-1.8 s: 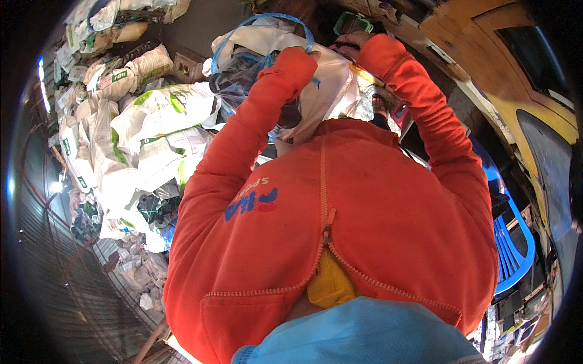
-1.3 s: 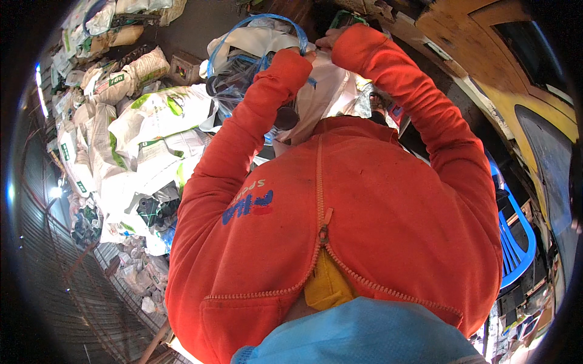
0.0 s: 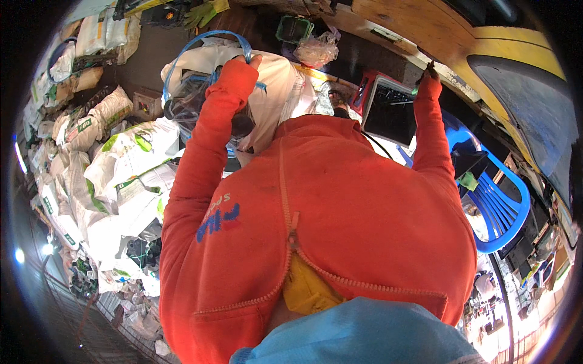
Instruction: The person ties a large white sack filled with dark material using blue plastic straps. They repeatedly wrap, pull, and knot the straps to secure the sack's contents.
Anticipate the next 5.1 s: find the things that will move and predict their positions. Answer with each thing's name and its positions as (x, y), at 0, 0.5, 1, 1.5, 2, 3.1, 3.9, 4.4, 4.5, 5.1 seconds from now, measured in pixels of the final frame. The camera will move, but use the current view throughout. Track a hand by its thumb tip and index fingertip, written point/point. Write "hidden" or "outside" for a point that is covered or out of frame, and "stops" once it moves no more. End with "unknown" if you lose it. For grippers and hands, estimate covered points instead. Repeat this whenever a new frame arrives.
large white sack filled with dark parts: (239, 96) (212, 93) (216, 112) (216, 112) (231, 99) (221, 106) (231, 98) (227, 104) (226, 105) (219, 100)
blue plastic strap: (214, 34) (193, 54) (190, 114) (194, 116) (232, 109) (227, 110) (240, 107) (240, 107) (240, 108) (231, 82)
small dark knife: (425, 74) (420, 68) (412, 58) stops
left hand: (260, 61)/(245, 66) (251, 80)/(243, 79) (171, 172)/(185, 175) (178, 173)/(194, 178) (189, 175)/(204, 182) (188, 168)/(202, 174) (190, 173)/(204, 182) (188, 174)/(203, 177) (190, 174)/(204, 177) (186, 141)/(203, 144)
right hand: (430, 70)/(427, 69) (291, 46)/(270, 22) outside (244, 47)/(242, 49) (287, 22)/(282, 29) (265, 35)/(265, 37) (295, 24)/(292, 27) (289, 22)/(286, 25) (288, 22)/(286, 25) (295, 30)/(284, 32)

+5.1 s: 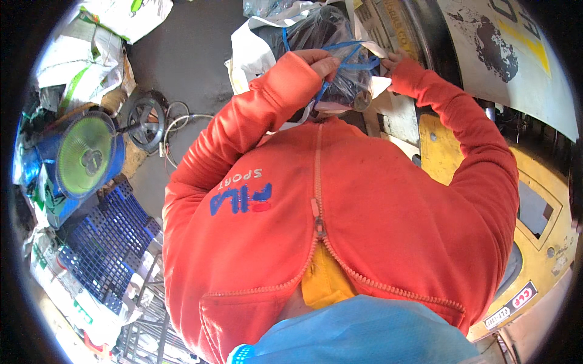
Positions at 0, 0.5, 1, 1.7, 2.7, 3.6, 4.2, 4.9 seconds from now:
large white sack filled with dark parts: (314, 55) (330, 58) (330, 58) (330, 58) (330, 58) (318, 50) (307, 70) (315, 76)
blue plastic strap: (355, 66) (375, 59) (374, 63) (328, 61) (358, 68) (345, 48) (367, 74) outside
left hand: (337, 61)/(329, 78) (340, 56)/(330, 70) (346, 52)/(335, 52) (372, 63)/(367, 64) (357, 46)/(356, 45) (333, 64)/(326, 65) (353, 71)/(362, 64) (320, 39)/(317, 46)
right hand: (395, 87)/(386, 78) (404, 85)/(407, 82) (438, 63)/(430, 68) outside/(360, 15) (403, 73)/(391, 77) (364, 49)/(357, 56) (373, 10)/(375, 13) (375, 207)/(376, 207)

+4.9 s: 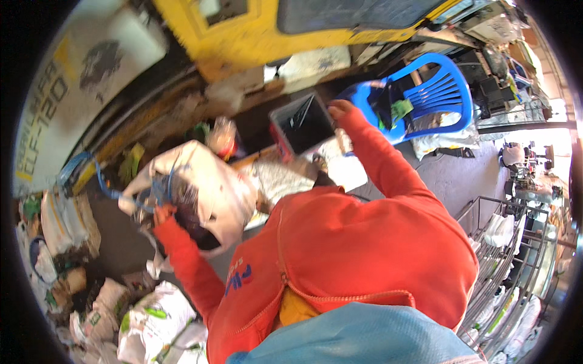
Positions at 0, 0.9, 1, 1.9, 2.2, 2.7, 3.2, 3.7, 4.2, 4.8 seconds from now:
large white sack filled with dark parts: (196, 198) (188, 196) (186, 196) (197, 208) (201, 206) (199, 208) (192, 218) (189, 215) (192, 216) (195, 198)
blue plastic strap: (109, 189) (118, 187) (117, 187) (135, 219) (141, 224) (140, 224) (133, 235) (125, 227) (125, 225) (134, 208)
yellow sliding machine door with window: (328, 18) outside outside (137, 52) stops
black molded plastic part: hidden hidden hidden hidden hidden hidden (404, 8) (394, 98) (387, 107) (388, 101)
left hand: (163, 204)/(171, 202) (154, 163)/(155, 166) (152, 166)/(154, 169) (155, 230)/(157, 235) (156, 237)/(155, 240) (160, 236)/(156, 239) (145, 246)/(145, 253) (132, 241)/(136, 252) (132, 242)/(135, 249) (150, 218)/(152, 224)
right hand: (330, 108)/(332, 106) outside/(435, 3) outside/(428, 0) outside outside outside outside (398, 109)/(398, 107) (391, 129)/(393, 124) (296, 7)/outside

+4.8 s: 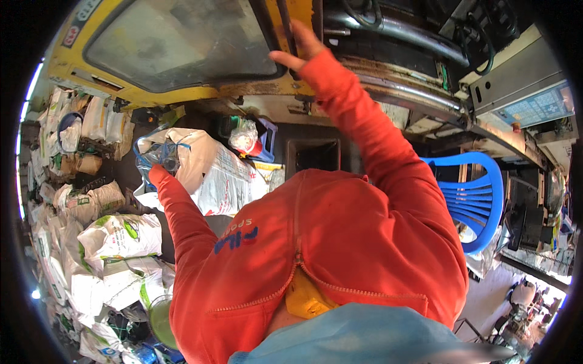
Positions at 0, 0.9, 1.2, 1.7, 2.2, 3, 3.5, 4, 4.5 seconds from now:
large white sack filled with dark parts: (200, 171) (200, 168) (198, 166) (197, 169) (205, 174) (164, 183) stops
blue plastic strap: (150, 153) (155, 151) (150, 155) (147, 159) (176, 160) (164, 190) (169, 199) (146, 190) (137, 209)
small dark knife: (301, 109) (301, 109) (301, 109) (301, 109) (299, 110) (230, 121) (155, 166) (157, 200) (158, 214)
yellow sliding machine door with window: (173, 41) (312, 23) (385, 41) stops
left hand: (157, 166)/(156, 170) (159, 163)/(158, 167) (159, 167)/(159, 170) (160, 171)/(157, 174) (167, 170)/(161, 173) (146, 196)/(150, 194) (153, 201)/(154, 204) (156, 211)/(154, 211) (147, 213)/(147, 216)
right hand: (287, 56)/(297, 33) (469, 76)/(462, 84) (513, 111)/(507, 109) (449, 130)/(453, 129) (308, 112)/(314, 111) (216, 119)/(215, 113) (149, 165)/(143, 163) (162, 201)/(162, 199) (159, 210)/(160, 208)

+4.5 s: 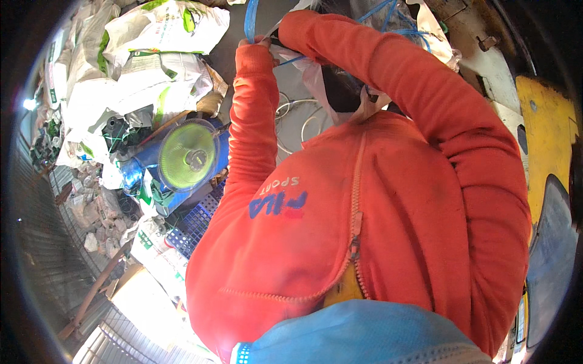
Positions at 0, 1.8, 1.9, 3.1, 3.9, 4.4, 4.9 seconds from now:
large white sack filled with dark parts: (373, 55) (373, 55) (373, 55) (313, 65) (294, 62) stops
blue plastic strap: (252, 20) (290, 55) (290, 56) (312, 33) (321, 44) (324, 52) (328, 49)
small dark knife: (276, 40) (496, 137) (497, 135) hidden hidden hidden hidden
left hand: (269, 36)/(263, 38) (250, 47)/(246, 46) (250, 47)/(246, 45) (294, 50)/(290, 50) (293, 60)/(300, 60) stops
right hand: (292, 43)/(290, 38) (501, 134)/(503, 133) (502, 134)/(504, 133) (330, 19)/(332, 13) (304, 31)/(315, 24) (312, 35)/(321, 30) (310, 29)/(319, 25)

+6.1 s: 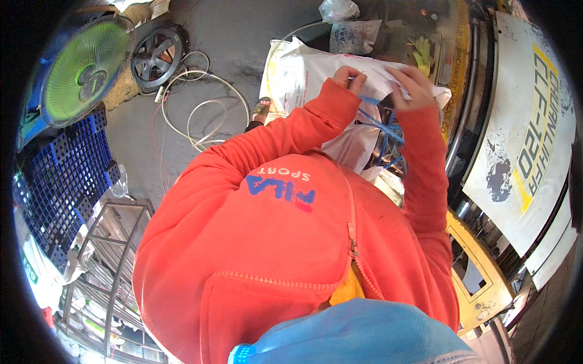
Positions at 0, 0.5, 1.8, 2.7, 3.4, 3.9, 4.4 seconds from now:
large white sack filled with dark parts: (355, 100) (361, 116) (370, 129) (366, 115) (377, 113) (384, 119) (401, 127)
blue plastic strap: (372, 102) (362, 102) (362, 50) (396, 121) (410, 96) (410, 103) (418, 133)
left hand: (361, 77)/(355, 76) (351, 84)/(345, 82) (366, 71)/(367, 86) (403, 94)/(397, 106) (406, 102)/(400, 114) (399, 124)/(387, 126) (410, 136)/(407, 130)
right hand: (389, 84)/(389, 70) (353, 74)/(355, 68) (411, 45)/(414, 45) (415, 136)/(416, 129) (418, 137)/(420, 129) (431, 91)/(440, 84) (449, 98)/(448, 97)

